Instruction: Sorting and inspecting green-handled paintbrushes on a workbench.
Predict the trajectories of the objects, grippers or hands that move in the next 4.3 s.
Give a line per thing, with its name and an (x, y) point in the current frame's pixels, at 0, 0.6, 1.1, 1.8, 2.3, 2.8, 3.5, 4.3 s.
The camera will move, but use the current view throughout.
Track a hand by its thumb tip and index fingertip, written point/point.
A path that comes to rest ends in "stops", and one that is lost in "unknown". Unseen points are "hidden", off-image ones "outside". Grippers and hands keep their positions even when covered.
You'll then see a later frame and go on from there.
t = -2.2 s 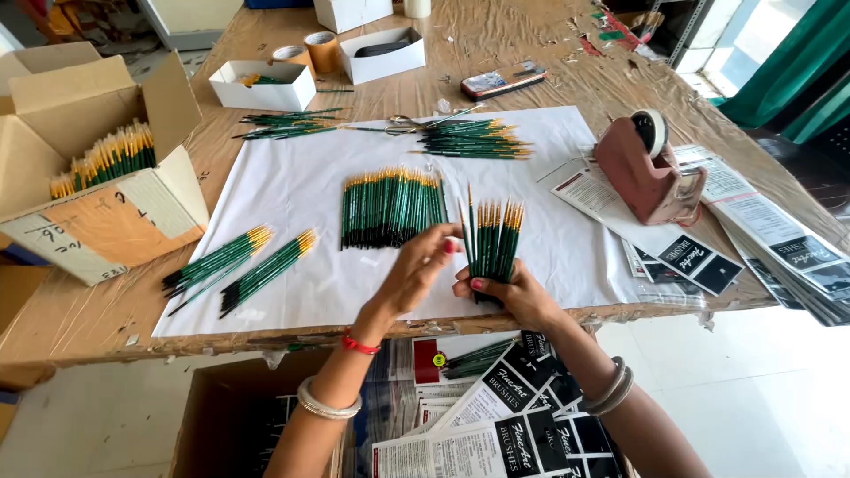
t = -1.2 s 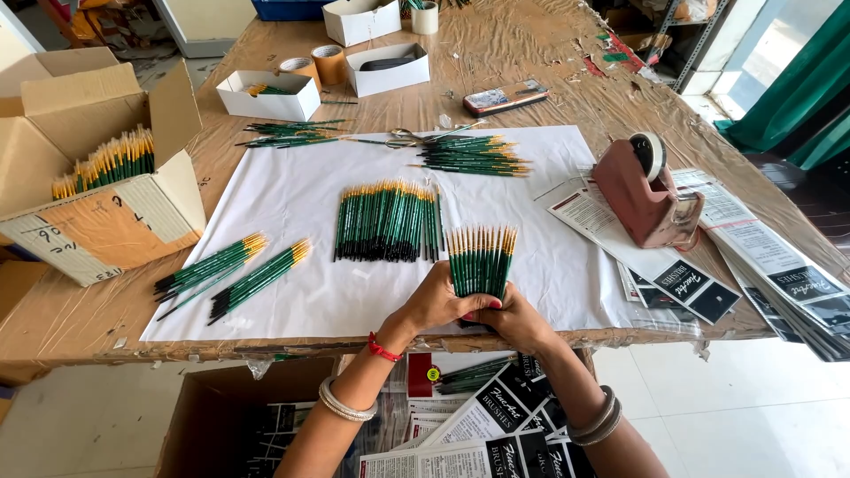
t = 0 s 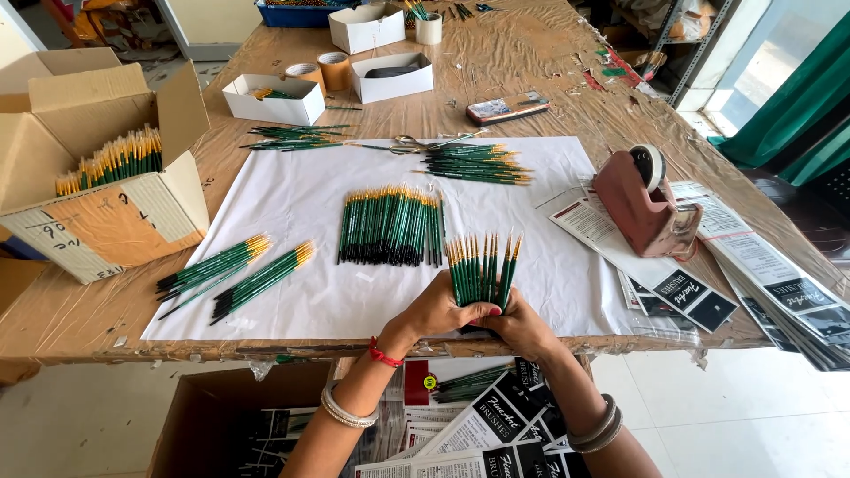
bunch of green paintbrushes: (479, 276) (485, 274) (484, 275) (480, 274) (485, 271) (491, 270) (505, 269) (500, 266)
left hand: (498, 311)/(500, 295) (504, 311)/(502, 295) (499, 305)/(500, 295) (498, 310)/(499, 298) (493, 300)/(495, 273) (471, 266)/(465, 258) (455, 243)/(464, 240) (485, 247)/(486, 247)
right hand: (470, 316)/(465, 306) (474, 318)/(468, 301) (474, 319)/(469, 300) (471, 322)/(464, 305) (468, 314)/(463, 305) (471, 308)/(461, 300) (476, 302)/(461, 288) (477, 303)/(469, 288)

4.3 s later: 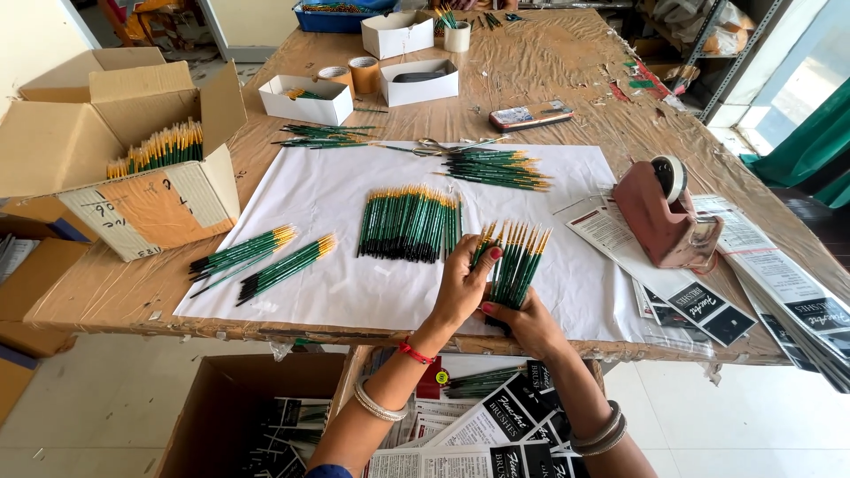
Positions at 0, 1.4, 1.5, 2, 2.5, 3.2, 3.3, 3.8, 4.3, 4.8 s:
bunch of green paintbrushes: (511, 270) (429, 274) (413, 281) (327, 281) (345, 285) (321, 298) (303, 311) stops
bunch of green paintbrushes: hidden hidden hidden hidden (472, 230) (552, 206) (602, 230) (514, 273) (501, 286) (494, 283)
left hand: (498, 251)/(499, 251) (462, 274)/(462, 275) (440, 285)/(432, 278) (374, 302)/(347, 266) (379, 308)/(350, 282) (348, 281)/(346, 272) (340, 281)/(343, 266) (515, 288)/(520, 286) (518, 329)/(518, 315) (507, 320)/(515, 309)
right hand: (488, 306)/(481, 292) (495, 282)/(479, 287) (496, 281)/(483, 289) (504, 270)/(496, 282) (463, 222)/(487, 222) (537, 207)/(540, 207) (563, 239)/(557, 221) (494, 305)/(486, 309) (483, 328)/(481, 313) (477, 325)/(478, 303)

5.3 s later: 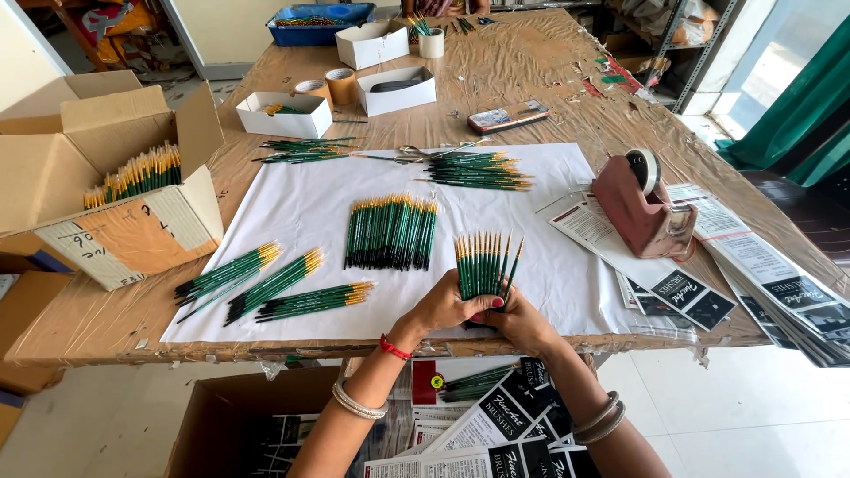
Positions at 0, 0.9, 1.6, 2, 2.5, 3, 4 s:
left hand: (501, 302)/(506, 288) (503, 305)/(506, 291) (499, 300)/(506, 289) (503, 303)/(506, 290) (503, 303)/(501, 291) (477, 262)/(475, 253) (486, 260)/(482, 257)

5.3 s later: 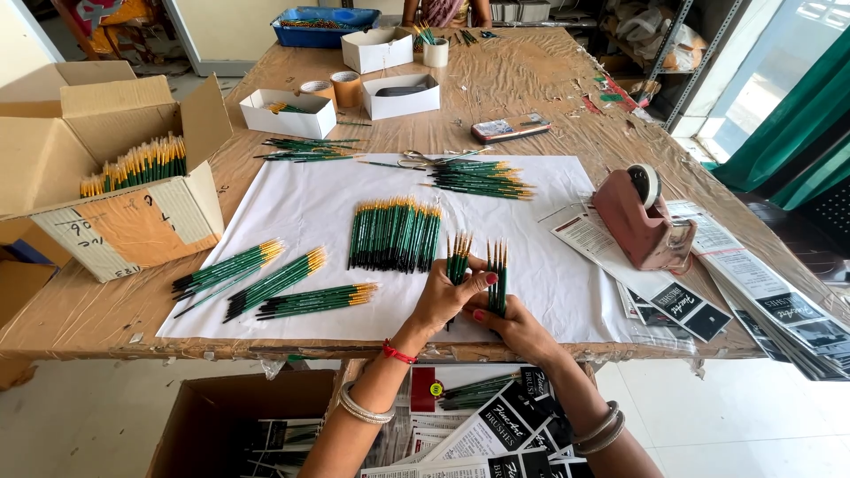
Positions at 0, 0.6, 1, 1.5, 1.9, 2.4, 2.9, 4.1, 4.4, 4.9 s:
bunch of green paintbrushes: (457, 270) (422, 271) (414, 304) (403, 303) (408, 303) (402, 292) (393, 302) stops
bunch of green paintbrushes: hidden hidden hidden (444, 237) (450, 236) (526, 271) (514, 281) (494, 284) (489, 282) (487, 282)
left hand: (493, 277)/(491, 276) (447, 262)/(446, 279) (435, 312)/(405, 307) (429, 321)/(406, 292) (429, 319)/(404, 285) (439, 300)/(418, 268) (515, 301)/(513, 294) (514, 316)/(520, 302) stops
right hand: (476, 314)/(461, 304) (483, 298)/(466, 284) (496, 286)/(484, 283) (441, 239)/(452, 242) (444, 234)/(455, 233) (506, 275)/(497, 280) (490, 319)/(486, 307) (483, 330)/(478, 309) (484, 327)/(482, 298) (480, 328)/(478, 293)

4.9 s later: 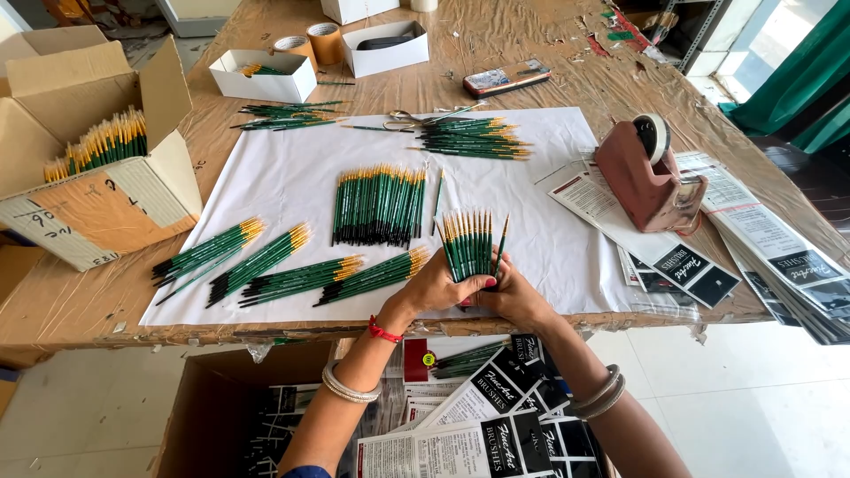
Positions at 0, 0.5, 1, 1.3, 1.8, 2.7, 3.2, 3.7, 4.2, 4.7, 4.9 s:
bunch of green paintbrushes: (469, 251) (476, 253) (477, 254) (478, 253) (489, 253) (489, 254) (457, 244) (454, 246) (475, 256) (441, 244) (431, 235)
left hand: (492, 281)/(500, 271) (496, 285)/(498, 272) (496, 286)/(490, 281) (496, 286)/(492, 277) (465, 234)/(465, 225) (482, 228)/(476, 231) (480, 220)/(479, 228) (473, 216)/(478, 224) (497, 259)/(470, 267) (489, 276)/(458, 261) (487, 275)/(458, 261)
right hand: (465, 298)/(463, 262) (470, 294)/(467, 265) (467, 294)/(460, 285) (468, 293)/(465, 279) (467, 283)/(454, 273) (468, 284)/(456, 271) (466, 284)/(456, 276) (467, 282)/(449, 268) (578, 236)/(557, 229) (457, 201)/(468, 206) (436, 199)/(435, 196)

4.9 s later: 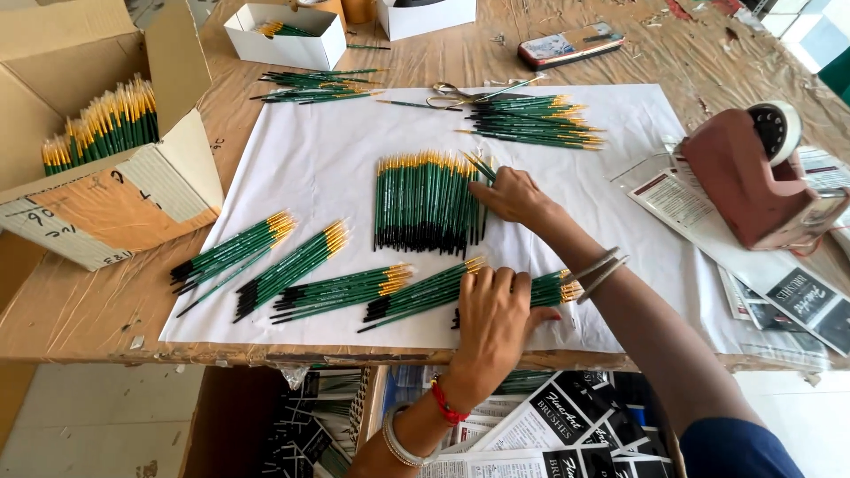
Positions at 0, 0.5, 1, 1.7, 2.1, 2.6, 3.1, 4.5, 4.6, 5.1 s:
bunch of green paintbrushes: (529, 293) (532, 293) (548, 423) stops
bunch of green paintbrushes: (477, 202) (495, 191) (598, 286) (585, 279) (577, 277) (571, 278) (571, 271) (554, 265) (534, 253) (537, 263)
left hand: (560, 310)/(522, 288) (557, 313)/(519, 285) (570, 301)/(564, 261) (621, 340)/(617, 323) (607, 327)/(606, 317) (611, 329)/(620, 313) (563, 265)/(550, 249) (586, 257)/(573, 251) (570, 243)/(564, 240) (567, 252)/(561, 266)
right hand: (485, 199)/(483, 193) (484, 181)/(497, 181) (578, 310)/(560, 315) (553, 331)/(550, 299) (554, 325)/(552, 291) (550, 324)/(542, 302) (546, 318)/(528, 307) (540, 307)/(523, 297) (542, 310)/(522, 299) (548, 308)/(524, 285)

